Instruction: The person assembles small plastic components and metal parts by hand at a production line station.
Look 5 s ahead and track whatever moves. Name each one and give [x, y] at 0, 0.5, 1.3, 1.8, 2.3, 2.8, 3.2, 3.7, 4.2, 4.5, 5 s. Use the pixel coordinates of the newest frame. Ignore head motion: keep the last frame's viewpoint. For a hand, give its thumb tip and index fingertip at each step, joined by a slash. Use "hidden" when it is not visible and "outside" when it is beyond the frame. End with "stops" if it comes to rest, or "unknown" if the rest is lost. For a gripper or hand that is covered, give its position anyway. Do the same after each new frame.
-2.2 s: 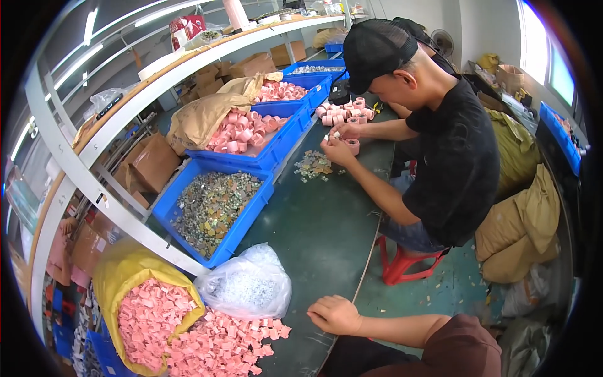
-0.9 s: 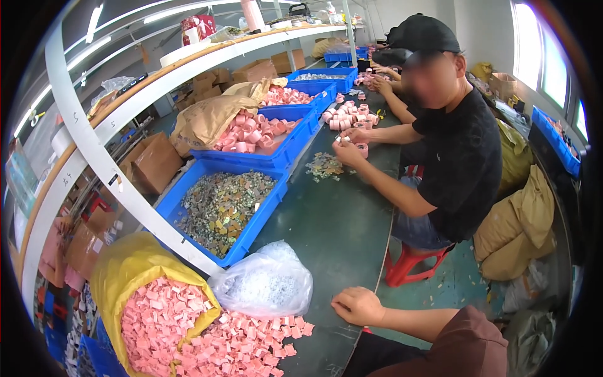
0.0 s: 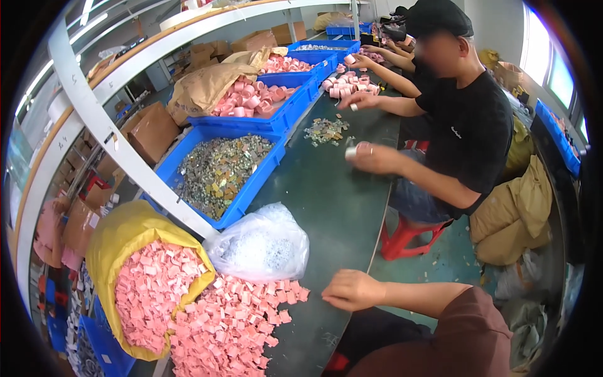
pink round housing with wire: [362, 112] [362, 112] [330, 320] [340, 349] [322, 352] [327, 353] [315, 362] [319, 365] [312, 358] [314, 351] [318, 349]
left hand: outside outside [318, 361]/[293, 349] [329, 358]/[314, 351] [305, 357]/[298, 353] [311, 357]/[306, 354] [302, 362]/[299, 359] [305, 363]/[306, 356] [296, 359]/[289, 355] [298, 360]/[290, 353] [302, 360]/[295, 352]
right hand: [328, 297]/[330, 294] [339, 324]/[331, 315] [320, 346]/[311, 313] [314, 345]/[316, 346] [315, 349]/[308, 347] [317, 349]/[314, 348] [302, 301]/[295, 298] [308, 350]/[293, 347] [314, 358]/[296, 350] stops

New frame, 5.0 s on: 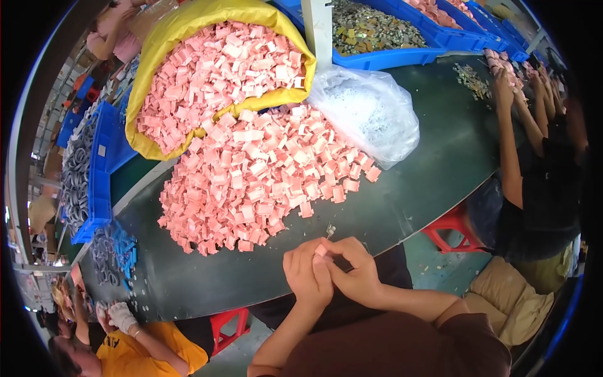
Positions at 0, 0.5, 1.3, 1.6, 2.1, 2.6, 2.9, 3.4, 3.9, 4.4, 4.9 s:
pink round housing with wire: [321, 254] [321, 256] [328, 269] [326, 268] [324, 270] [320, 263] [319, 270] hidden hidden hidden hidden
left hand: [319, 258]/[319, 243] [326, 252]/[323, 244] [334, 266]/[334, 257] [334, 266]/[331, 254] [335, 266]/[334, 252] [331, 260]/[325, 254] [330, 264]/[323, 259] [273, 283]/[268, 283] [212, 275]/[192, 271] [244, 273]/[243, 268] [245, 273]/[241, 269]
right hand: [326, 263]/[322, 243] [385, 145]/[383, 141] [364, 204]/[359, 200] [342, 256]/[334, 250] [334, 266]/[324, 262] [323, 259]/[321, 252] [331, 260]/[322, 256] [311, 273]/[307, 268] [420, 184]/[421, 183] [408, 187]/[410, 183] [406, 188]/[408, 185]

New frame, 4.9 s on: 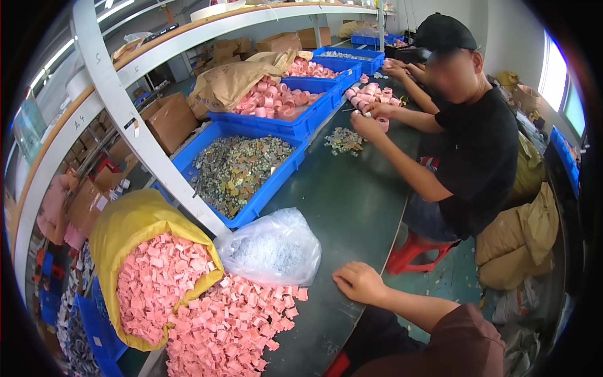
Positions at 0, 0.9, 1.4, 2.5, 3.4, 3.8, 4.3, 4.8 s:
pink round housing with wire: hidden hidden hidden hidden hidden [353, 104] [332, 103] [342, 231]
left hand: outside outside outside [326, 308]/[328, 304] [389, 198]/[392, 195] [387, 196]/[388, 195] [369, 200]/[370, 197] [342, 274]/[334, 264]
right hand: [339, 280]/[339, 276] [338, 281]/[338, 277] [338, 279]/[338, 276] [363, 359]/[357, 358] [364, 103]/[362, 93] [354, 114]/[352, 102] [329, 111]/[336, 99] [344, 250]/[343, 214]

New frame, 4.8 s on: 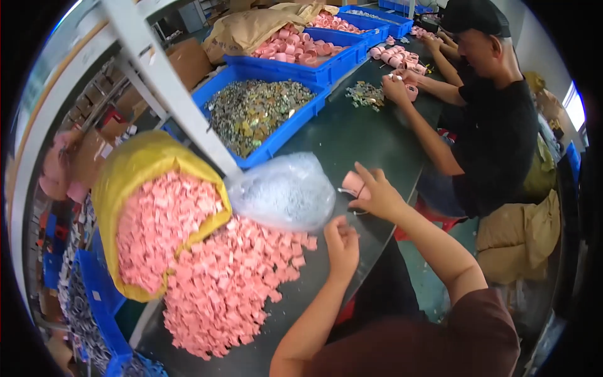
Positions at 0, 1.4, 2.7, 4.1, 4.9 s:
pink round housing with wire: hidden [372, 204] [330, 257] [310, 278] [312, 279]
pink round housing with wire: [355, 184] [346, 196] stops
left hand: [350, 229]/[342, 218] [365, 122]/[367, 118] [304, 284]/[309, 275] [306, 293]/[304, 288] [308, 293]/[308, 288]
right hand: [354, 205]/[357, 167] [356, 232]/[354, 220] [333, 272]/[332, 267] [320, 282]/[321, 282] [321, 284]/[323, 284]

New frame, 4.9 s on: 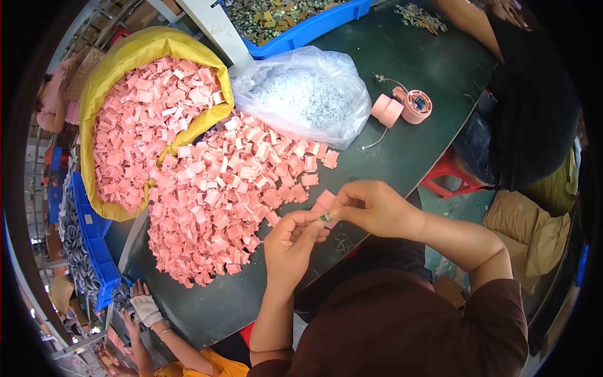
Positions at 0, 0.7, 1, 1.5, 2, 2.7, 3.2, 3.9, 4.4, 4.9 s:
pink round housing with wire: [326, 205] [324, 208] [332, 205] [460, 90] [452, 33] stops
pink round housing with wire: [386, 110] [386, 110] [386, 110] [386, 110] [386, 110] [386, 110] [386, 110] [360, 176] [336, 188] [325, 188]
small green circuit board: [326, 218] [334, 223] [341, 217] [453, 51] [428, 18] hidden hidden hidden hidden hidden
left hand: [317, 222]/[318, 215] [329, 226]/[329, 220] [332, 222]/[334, 214] [343, 196]/[346, 183] [354, 175]/[355, 165] [403, 27]/[397, 24] [402, 37]/[397, 35] [300, 219]/[301, 205] [299, 218]/[300, 204] [299, 221]/[294, 205]
right hand: [336, 213]/[338, 214] [339, 224]/[343, 221] [346, 219]/[347, 218] [463, 60]/[460, 65] [407, 74]/[408, 69] [378, 161]/[365, 147] [404, 149]/[399, 137] [347, 203]/[344, 194] [334, 209]/[327, 208] [322, 212]/[319, 209]

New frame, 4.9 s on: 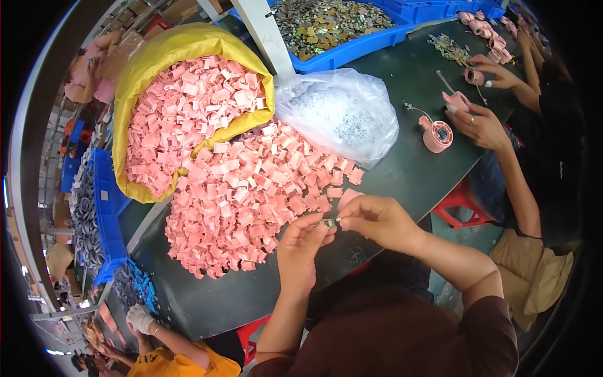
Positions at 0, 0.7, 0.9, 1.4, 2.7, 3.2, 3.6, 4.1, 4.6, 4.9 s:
pink round housing with wire: [350, 201] [347, 198] [347, 199] [345, 199] [341, 211] [338, 210] [360, 214] [469, 86] [464, 64] [464, 64]
small green circuit board: [329, 222] [329, 224] [330, 226] [331, 225] [337, 228] [341, 229] [356, 216] [479, 104] [436, 61] [436, 61]
pink round housing with wire: [457, 102] [457, 102] [457, 102] [457, 102] [457, 102] [457, 102] [457, 102] [457, 102] [418, 104] [407, 171]
left hand: [321, 228]/[318, 213] [322, 230]/[320, 217] [323, 232]/[321, 218] [324, 234]/[322, 220] [329, 233]/[330, 225] [334, 234]/[335, 226] [346, 233]/[333, 199] [342, 233]/[346, 217] [355, 236]/[359, 226] [336, 245]/[339, 235]
right hand: [344, 223]/[340, 220] [342, 224]/[340, 223] [342, 224]/[341, 223] [341, 224]/[342, 222] [344, 228]/[346, 226] [343, 231]/[349, 227] [376, 211]/[376, 211] [473, 109]/[476, 100] [400, 118]/[404, 96] [397, 184]/[395, 157]

